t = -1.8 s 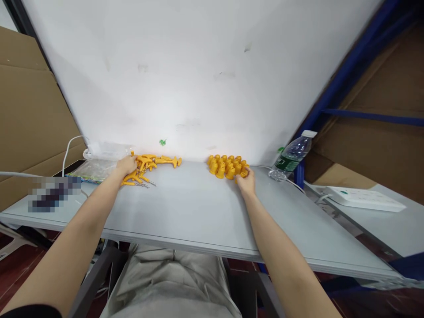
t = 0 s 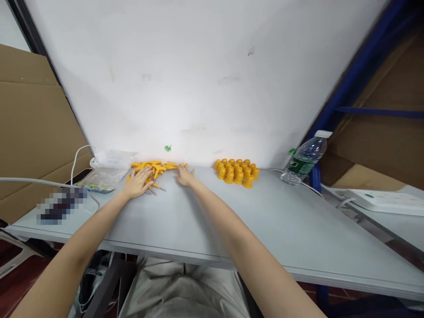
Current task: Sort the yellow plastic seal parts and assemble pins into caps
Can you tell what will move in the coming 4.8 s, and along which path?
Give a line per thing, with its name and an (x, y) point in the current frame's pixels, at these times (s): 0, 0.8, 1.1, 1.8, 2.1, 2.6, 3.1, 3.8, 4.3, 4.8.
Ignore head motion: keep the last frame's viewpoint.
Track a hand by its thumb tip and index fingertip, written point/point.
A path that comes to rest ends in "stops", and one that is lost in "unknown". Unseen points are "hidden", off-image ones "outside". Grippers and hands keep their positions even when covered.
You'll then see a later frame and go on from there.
yellow T-handle corkscrew: hidden (165, 166) (172, 165) (191, 178) (179, 175) (174, 167) (175, 174) (176, 171) (173, 168) (169, 169)
yellow plastic cap: hidden (180, 166) (185, 167) (201, 165) (199, 170) (193, 170) (195, 173) (212, 167) (265, 174) (262, 177)
left hand: (151, 182)/(154, 172) (150, 174)/(154, 169) (148, 172)/(152, 167) (194, 181)/(193, 172) (182, 179)/(182, 172) (175, 172)/(176, 161) (176, 177)/(177, 167) (175, 174)/(175, 166) (170, 172)/(169, 166) (165, 172)/(167, 167)
right hand: (176, 175)/(176, 165) (179, 174)/(177, 173) (185, 169)/(185, 169) (191, 175)/(191, 175) (190, 171)/(191, 173) (196, 167)/(196, 173) (200, 178)/(194, 171) (211, 167)/(209, 166) (260, 174)/(263, 174) (259, 174)/(260, 176)

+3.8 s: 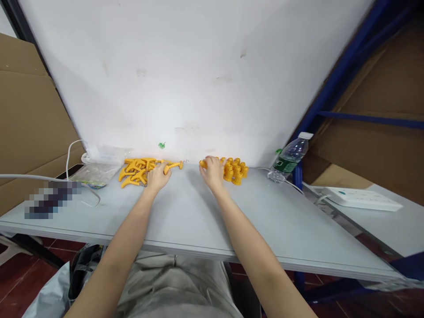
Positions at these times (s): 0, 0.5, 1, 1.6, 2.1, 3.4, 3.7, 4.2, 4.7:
yellow T-handle corkscrew: (170, 167) (166, 164) (162, 165) (146, 158) (142, 159) hidden hidden hidden hidden
yellow plastic cap: (204, 164) (254, 172) (250, 175) (243, 174) (221, 173) hidden hidden hidden hidden
yellow T-handle corkscrew: (160, 162) (160, 162) (160, 162) (160, 162) (160, 162) (160, 162) (163, 168) (169, 171) (188, 177)
yellow plastic cap: (180, 165) (180, 165) (180, 165) (180, 165) (180, 165) (173, 162) (175, 166) (181, 180) (198, 165)
left hand: (168, 170)/(168, 163) (164, 168)/(163, 163) (159, 169)/(160, 163) (151, 164)/(151, 156) (144, 166)/(146, 158) (163, 175)/(167, 176) (161, 173)/(165, 174) (168, 164)/(170, 161) (188, 177)/(187, 174)
right hand: (203, 164)/(201, 163) (249, 172)/(251, 172) (248, 172)/(248, 174) (242, 172)/(241, 177) (222, 168)/(220, 174) (180, 169)/(178, 162) (181, 169)/(182, 170) (188, 182)/(186, 180) (188, 171)/(191, 172)

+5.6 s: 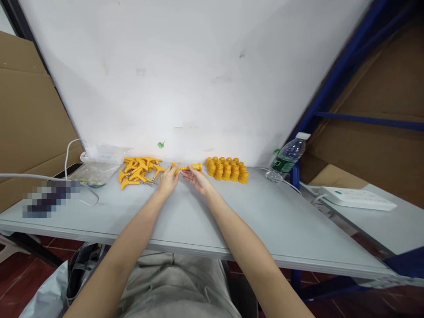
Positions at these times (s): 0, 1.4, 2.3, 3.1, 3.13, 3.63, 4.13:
yellow T-handle corkscrew: (176, 168) (170, 164) (172, 170) (169, 167) (169, 167) (164, 166) (157, 154)
yellow plastic cap: (195, 167) (184, 175) (187, 174) (209, 170) stops
left hand: (177, 174)/(178, 162) (167, 168)/(173, 156) (171, 174)/(173, 161) (167, 171)/(167, 168) (167, 171)/(167, 168) (162, 170)/(165, 165) (161, 165)/(161, 154)
right hand: (187, 164)/(187, 168) (185, 173)/(184, 177) (189, 174)/(186, 172) (207, 170)/(208, 168) (207, 170)/(209, 168) (209, 170)/(212, 168) (210, 173)/(208, 169)

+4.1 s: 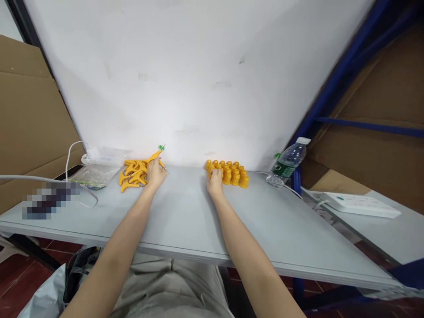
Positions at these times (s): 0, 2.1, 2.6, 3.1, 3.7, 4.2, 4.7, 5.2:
yellow T-handle corkscrew: (157, 157) (153, 166) (153, 166) (153, 166) (153, 166) (153, 166) hidden hidden
yellow T-handle corkscrew: hidden hidden hidden hidden hidden (138, 167) (146, 151) (169, 169)
yellow plastic cap: hidden hidden hidden hidden (211, 174) (208, 174) (206, 178) (201, 177)
right hand: (210, 176)/(208, 173) (200, 176)/(197, 170) (201, 176)/(197, 171) (204, 174)/(201, 168) (211, 176)/(208, 171) (206, 175)/(203, 171) (201, 179)/(203, 177) (199, 180)/(199, 177)

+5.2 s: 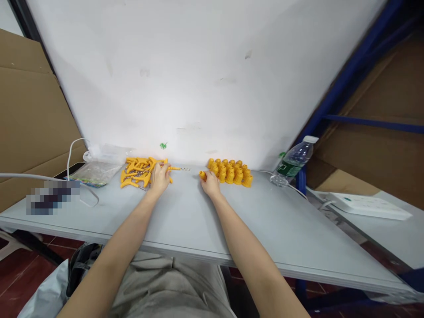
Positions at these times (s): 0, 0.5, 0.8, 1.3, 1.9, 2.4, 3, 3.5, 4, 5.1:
yellow plastic cap: (203, 176) (195, 173) (193, 171) (192, 172) (190, 171) stops
left hand: (167, 171)/(170, 165) (166, 172)/(169, 167) (164, 173)/(168, 167) (168, 173)/(171, 168) (171, 173)/(173, 167) (172, 173)/(175, 167) (172, 174)/(175, 168) (172, 174)/(173, 168) (176, 177)/(174, 172) (174, 177)/(173, 171)
right hand: (201, 179)/(201, 176) (195, 176)/(192, 170) (196, 175)/(190, 168) (195, 174)/(189, 169) (190, 172)/(193, 167) (196, 164)/(198, 179) (195, 166)/(195, 177) (189, 174)/(190, 167) (190, 174)/(190, 168) (192, 169)/(191, 174)

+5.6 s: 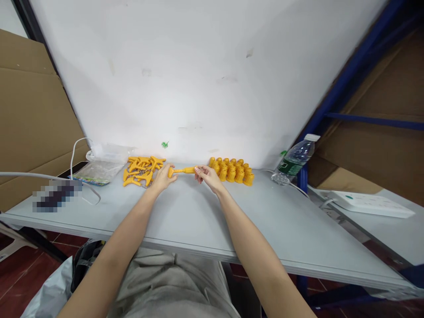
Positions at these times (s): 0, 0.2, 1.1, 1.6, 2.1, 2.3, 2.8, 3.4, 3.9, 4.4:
right hand: (193, 167)/(194, 171) (193, 166)/(195, 172) (190, 175)/(190, 166) (190, 172)/(190, 170) (191, 179)/(192, 179) (189, 181)/(194, 181) (186, 173)/(191, 178) (194, 177)/(191, 175) stops

